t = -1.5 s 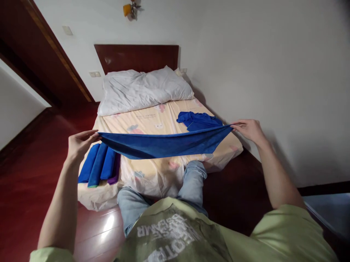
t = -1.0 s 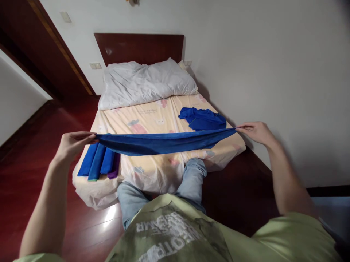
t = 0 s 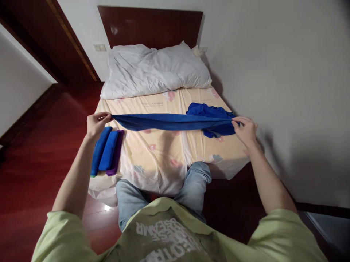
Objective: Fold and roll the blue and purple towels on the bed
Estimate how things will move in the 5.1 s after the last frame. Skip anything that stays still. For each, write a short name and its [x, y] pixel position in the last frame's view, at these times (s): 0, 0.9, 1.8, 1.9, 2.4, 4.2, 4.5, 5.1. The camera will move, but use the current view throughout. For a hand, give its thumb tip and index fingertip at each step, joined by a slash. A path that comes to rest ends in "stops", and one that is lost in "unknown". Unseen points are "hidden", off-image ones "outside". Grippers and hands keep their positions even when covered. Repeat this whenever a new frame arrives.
blue rectangular towel with small white tag: [171, 122] [169, 149] stops
left hand: [111, 115]/[110, 115] [124, 168]/[129, 169] [134, 136]/[136, 135] stops
right hand: [233, 122]/[231, 121] [216, 159]/[213, 160] [203, 134]/[202, 132] [203, 133]/[202, 131] [202, 131]/[201, 130] [173, 165]/[172, 164] [172, 161]/[172, 158] [172, 161]/[172, 159]

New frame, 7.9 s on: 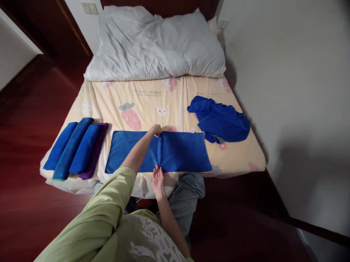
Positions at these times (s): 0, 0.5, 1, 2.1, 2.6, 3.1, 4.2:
blue rectangular towel with small white tag: [160, 151] [158, 150] [154, 148] [104, 174] [128, 184] [131, 127] [147, 151]
left hand: [163, 133]/[161, 135] [161, 126]/[158, 128] [126, 104]/[127, 110] outside/[27, 134] [75, 150]/[85, 146] [89, 129]/[91, 127] [124, 172]/[124, 172]
right hand: [160, 168]/[159, 166] [164, 171]/[161, 170] [189, 156]/[188, 160] [175, 152]/[181, 154] [169, 147]/[182, 150] [174, 131]/[181, 138] [169, 171]/[169, 174]

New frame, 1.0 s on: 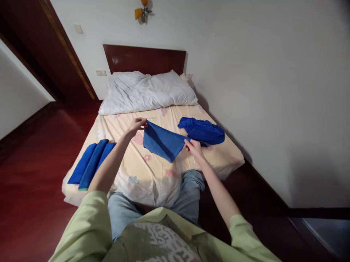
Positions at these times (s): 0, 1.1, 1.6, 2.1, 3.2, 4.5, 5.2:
blue rectangular towel with small white tag: [165, 141] [148, 143] [153, 160] [151, 131] [155, 157] [155, 164] [155, 163]
left hand: [149, 118]/[146, 123] [114, 128]/[114, 129] [126, 141]/[126, 143] [127, 134]/[126, 135] [139, 175]/[138, 177] [141, 147]/[142, 148] [143, 144]/[144, 147]
right hand: [184, 140]/[185, 146] [178, 125]/[180, 132] [174, 133]/[180, 137] [174, 129]/[178, 134] [174, 170]/[175, 173] [164, 145]/[163, 146] [165, 144]/[163, 146]

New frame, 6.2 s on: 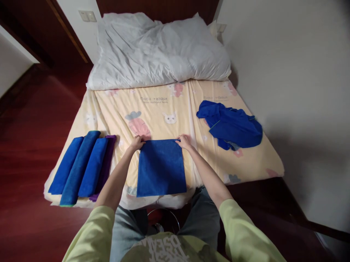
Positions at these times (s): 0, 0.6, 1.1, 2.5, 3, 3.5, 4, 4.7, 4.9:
blue rectangular towel with small white tag: [161, 167] [161, 155] [162, 154] [160, 163] stops
left hand: [145, 142]/[145, 142] [142, 131]/[144, 131] [155, 142]/[157, 136] [137, 192]/[145, 184] [135, 192]/[143, 183] [137, 189]/[140, 185] [138, 185]/[140, 182] [137, 182]/[139, 180] [137, 181]/[139, 179]
right hand: [176, 141]/[175, 140] [174, 130]/[173, 129] [164, 141]/[162, 134] [184, 188]/[176, 182] [184, 187]/[177, 182] [187, 188]/[181, 183] [185, 183]/[183, 179] [184, 179]/[183, 177] [184, 177]/[182, 176]

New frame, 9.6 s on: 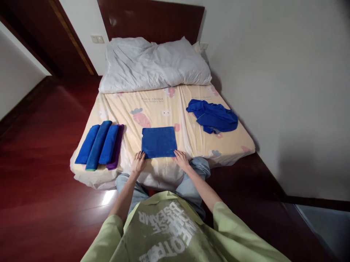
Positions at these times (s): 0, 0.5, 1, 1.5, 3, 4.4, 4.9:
left hand: [145, 160]/[146, 154] [142, 159]/[146, 156] [139, 165]/[144, 159] [141, 159]/[142, 159] [142, 158]/[142, 160] [142, 157]/[141, 158] [142, 159]/[143, 158]

